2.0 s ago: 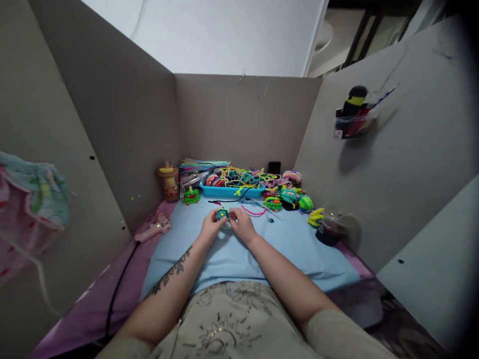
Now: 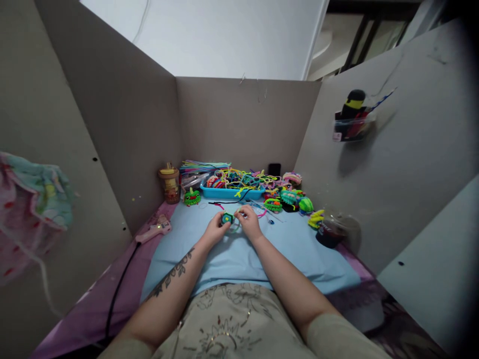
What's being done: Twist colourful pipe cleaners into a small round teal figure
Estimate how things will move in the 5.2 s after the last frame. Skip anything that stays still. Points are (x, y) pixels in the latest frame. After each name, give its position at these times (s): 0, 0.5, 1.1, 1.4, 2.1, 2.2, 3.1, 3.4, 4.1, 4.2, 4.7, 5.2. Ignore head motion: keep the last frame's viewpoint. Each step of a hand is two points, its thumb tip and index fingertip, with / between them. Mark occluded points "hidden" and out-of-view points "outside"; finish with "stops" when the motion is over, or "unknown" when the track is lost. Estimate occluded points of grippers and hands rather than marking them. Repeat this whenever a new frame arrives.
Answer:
left hand: (231, 224)/(229, 216) (229, 222)/(224, 211) (229, 219)/(223, 207) (227, 219)/(221, 207) (230, 222)/(224, 208) stops
right hand: (236, 212)/(236, 216) (236, 211)/(235, 218) (233, 215)/(232, 216) (233, 215)/(232, 216) (232, 215)/(233, 217) (233, 214)/(235, 216) (231, 217)/(228, 219) stops

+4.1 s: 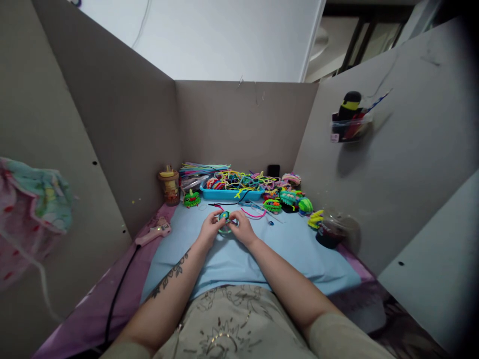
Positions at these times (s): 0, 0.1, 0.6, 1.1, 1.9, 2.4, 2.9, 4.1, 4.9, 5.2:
right hand: (232, 223)/(229, 222) (233, 225)/(229, 222) (234, 222)/(229, 221) (232, 221)/(229, 220) (232, 218)/(232, 217) (230, 219)/(231, 220) (234, 216)/(237, 220) (238, 211)/(235, 216) (234, 213)/(232, 217) (233, 213)/(233, 218)

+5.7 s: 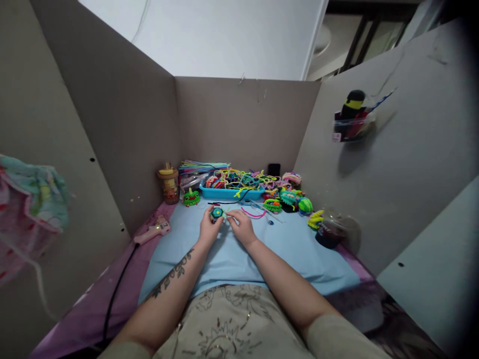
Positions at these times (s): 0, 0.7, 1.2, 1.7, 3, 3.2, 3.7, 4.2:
left hand: (223, 217)/(215, 206) (228, 220)/(221, 210) (226, 222)/(222, 208) (226, 221)/(221, 208) (227, 218)/(221, 212) stops

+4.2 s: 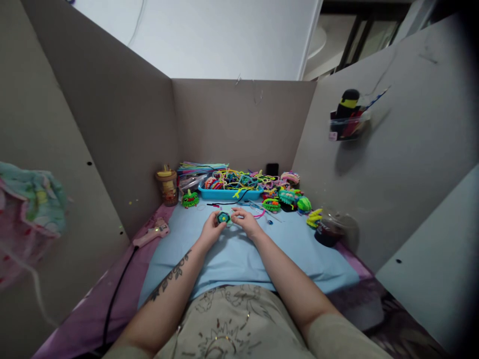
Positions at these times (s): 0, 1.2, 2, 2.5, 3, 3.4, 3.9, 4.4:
round teal pipe cleaner figure: (224, 218) (226, 218) (225, 221) (223, 216) (222, 220) (218, 217) (212, 210) (200, 207)
left hand: (227, 223)/(224, 214) (229, 222)/(227, 215) (223, 217)/(220, 214) (224, 217)/(216, 208) (224, 221)/(217, 212) (218, 217)/(213, 210) (214, 211)/(210, 207) (200, 202)/(197, 206)
right hand: (230, 218)/(230, 217) (230, 218)/(232, 220) (225, 225)/(229, 224) (225, 220)/(229, 220) (228, 214)/(230, 219) (223, 215)/(225, 216) (220, 209)/(221, 211) (232, 174)/(232, 177)

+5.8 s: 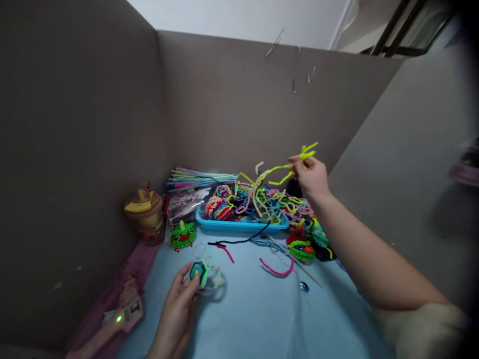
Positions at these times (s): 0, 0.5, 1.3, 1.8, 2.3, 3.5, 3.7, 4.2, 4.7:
round teal pipe cleaner figure: (201, 273) (198, 278) (208, 287) (189, 295) (208, 297) (217, 307) (224, 310) (223, 318) (210, 306)
neon yellow pipe cleaner: (299, 160) (342, 171) (225, 300) (218, 307) (232, 301) (247, 294) (249, 298) (255, 294) (244, 294)
left hand: (199, 274)/(195, 264) (202, 288)/(187, 260) (215, 300)/(215, 290) (199, 306)/(200, 296) (216, 312)/(217, 303) (226, 320)/(224, 293) (234, 328)/(235, 313) (227, 329)/(227, 337) (216, 314)/(217, 321)
right hand: (283, 164)/(280, 169) (339, 178)/(313, 185) (221, 316)/(219, 317) (248, 290)/(240, 276) (246, 303)/(238, 303) (260, 297)/(255, 297) (257, 303)/(253, 301) (265, 284)/(260, 283) (245, 301)/(237, 288)

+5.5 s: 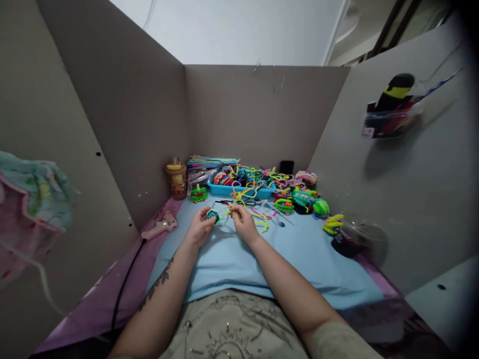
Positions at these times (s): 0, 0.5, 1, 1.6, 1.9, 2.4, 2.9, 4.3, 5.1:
round teal pipe cleaner figure: (213, 216) (211, 216) (211, 217) (214, 218) (220, 222) (222, 222) (224, 226) stops
neon yellow pipe cleaner: (254, 215) (261, 230) (262, 227) (254, 223) stops
left hand: (217, 218)/(211, 209) (216, 217)/(209, 209) (216, 219)/(209, 211) (218, 219)/(213, 211) (218, 218)/(216, 212) (223, 221)/(224, 221) (222, 221)/(222, 221) (220, 220)/(222, 221) (225, 222)/(225, 220)
right hand: (233, 213)/(229, 211) (229, 216)/(230, 199) (232, 214)/(228, 213) (226, 218)/(224, 221) (228, 216)/(226, 219) (228, 216)/(225, 219) (226, 219)/(223, 222) (226, 220)/(223, 222) (230, 216)/(229, 220)

